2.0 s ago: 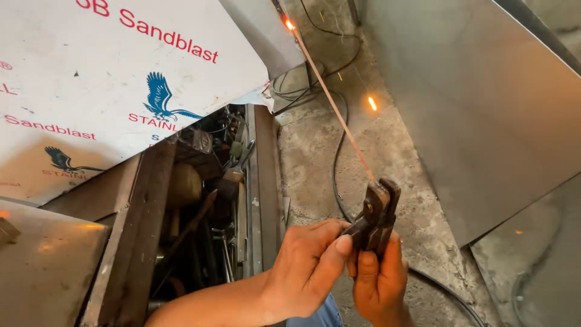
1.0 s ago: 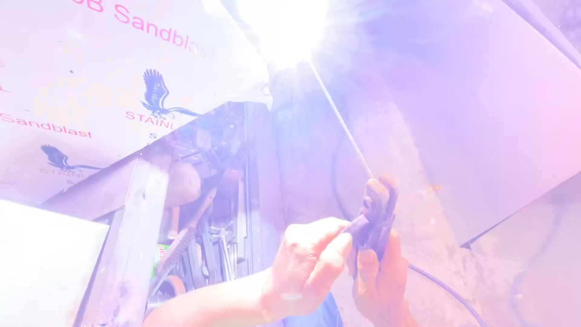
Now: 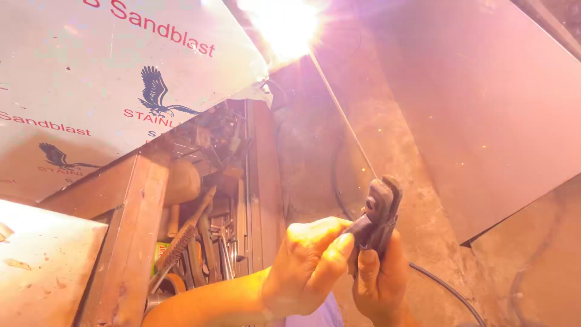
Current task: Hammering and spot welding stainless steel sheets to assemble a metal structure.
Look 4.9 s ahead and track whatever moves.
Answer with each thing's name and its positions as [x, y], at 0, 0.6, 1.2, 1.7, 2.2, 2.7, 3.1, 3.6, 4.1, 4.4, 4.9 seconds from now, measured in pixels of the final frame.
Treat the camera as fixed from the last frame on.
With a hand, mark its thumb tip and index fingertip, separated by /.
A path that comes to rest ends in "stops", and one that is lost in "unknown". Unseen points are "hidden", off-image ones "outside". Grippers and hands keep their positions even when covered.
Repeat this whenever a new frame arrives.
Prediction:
left hand: [346, 239]/[360, 241] [344, 239]/[356, 245] [347, 238]/[350, 253] [346, 237]/[353, 249] [345, 236]/[357, 248] [345, 236]/[352, 246] [345, 237]/[355, 247] [346, 237]/[350, 250] [346, 235]/[350, 251] [345, 235]/[355, 244] [346, 235]/[355, 245]

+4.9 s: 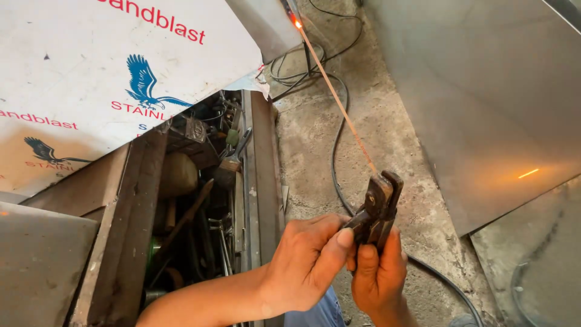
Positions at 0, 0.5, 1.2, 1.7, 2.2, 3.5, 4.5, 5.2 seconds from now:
right hand: [366, 246]/[360, 235] [367, 246]/[363, 234] [370, 245]/[367, 232] [369, 244]/[365, 225] [368, 247]/[362, 234] stops

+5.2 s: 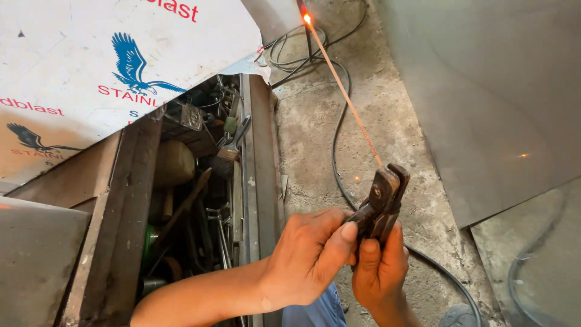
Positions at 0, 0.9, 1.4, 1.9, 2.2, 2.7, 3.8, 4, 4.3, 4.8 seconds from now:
black electrode holder with welding rod: [383, 204] [426, 150] [513, 89] hidden hidden hidden hidden hidden hidden hidden
dark blue cloth: hidden hidden hidden outside outside hidden [328, 49] [326, 44] [334, 55] [325, 61]
left hand: [351, 227]/[349, 240] [317, 211]/[325, 203] unknown
right hand: [369, 240]/[364, 229] [412, 179]/[409, 149] [484, 112]/[482, 124] unknown

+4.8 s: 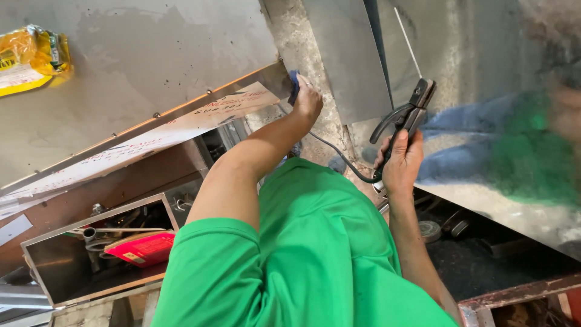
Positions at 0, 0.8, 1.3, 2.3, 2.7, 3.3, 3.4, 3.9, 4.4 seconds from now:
black electrode holder with welding rod: [408, 123] [413, 127] [416, 124] [409, 127] [411, 129] [414, 125] [413, 124] [413, 133] [414, 135]
dark blue cloth: [294, 86] [293, 90] [291, 87] [289, 86] [289, 82] [284, 72] [276, 59] [289, 80] [291, 88]
left hand: [315, 100]/[311, 93] [316, 101]/[313, 95] [316, 96]/[312, 93] [312, 96]/[310, 92] [314, 92]/[312, 85] [311, 94]/[309, 90] [306, 89]/[305, 84] [308, 98]/[307, 90] [315, 100]/[313, 98]
right hand: [404, 132]/[400, 129] [409, 135]/[405, 131] [411, 134]/[406, 130] [404, 138]/[400, 134] [407, 140]/[402, 135] [407, 139]/[402, 136] [408, 137]/[402, 134] [408, 144]/[403, 141] [409, 145]/[404, 144]

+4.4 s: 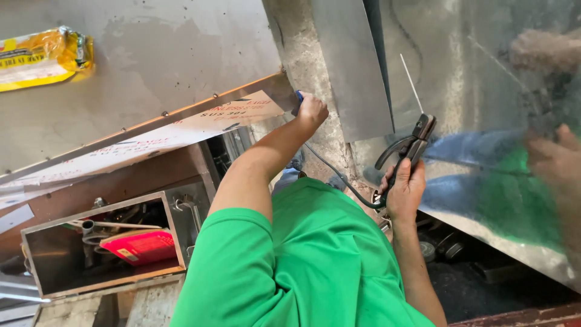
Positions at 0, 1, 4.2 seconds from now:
black electrode holder with welding rod: [411, 151] [416, 150] [359, 124]
dark blue cloth: [298, 101] [298, 101] [199, 72]
left hand: [320, 114]/[318, 112] [320, 113]/[317, 109] outside
right hand: [406, 160]/[402, 159] [410, 161]/[406, 160] [353, 138]/[352, 136]

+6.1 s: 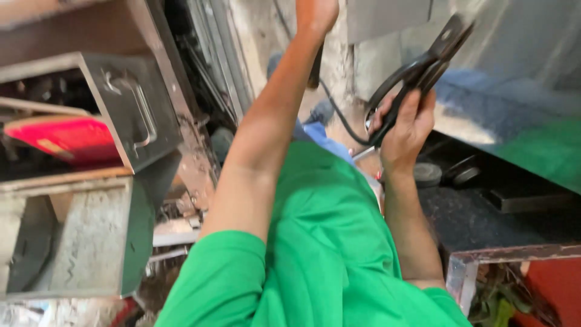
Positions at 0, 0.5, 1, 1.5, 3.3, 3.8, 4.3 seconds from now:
black electrode holder with welding rod: [419, 77] [428, 65] [436, 61] [444, 67] [385, 5] [379, 27] [366, 15]
hammer with wooden handle and black grip: [316, 59] outside outside outside hidden hidden hidden
left hand: outside/[334, 3] outside outside outside unknown
right hand: [417, 92]/[406, 88] [419, 89]/[406, 87] [425, 86]/[412, 84] [434, 88]/[422, 82] [374, 22]/outside [384, 40]/[385, 8] [371, 26]/outside

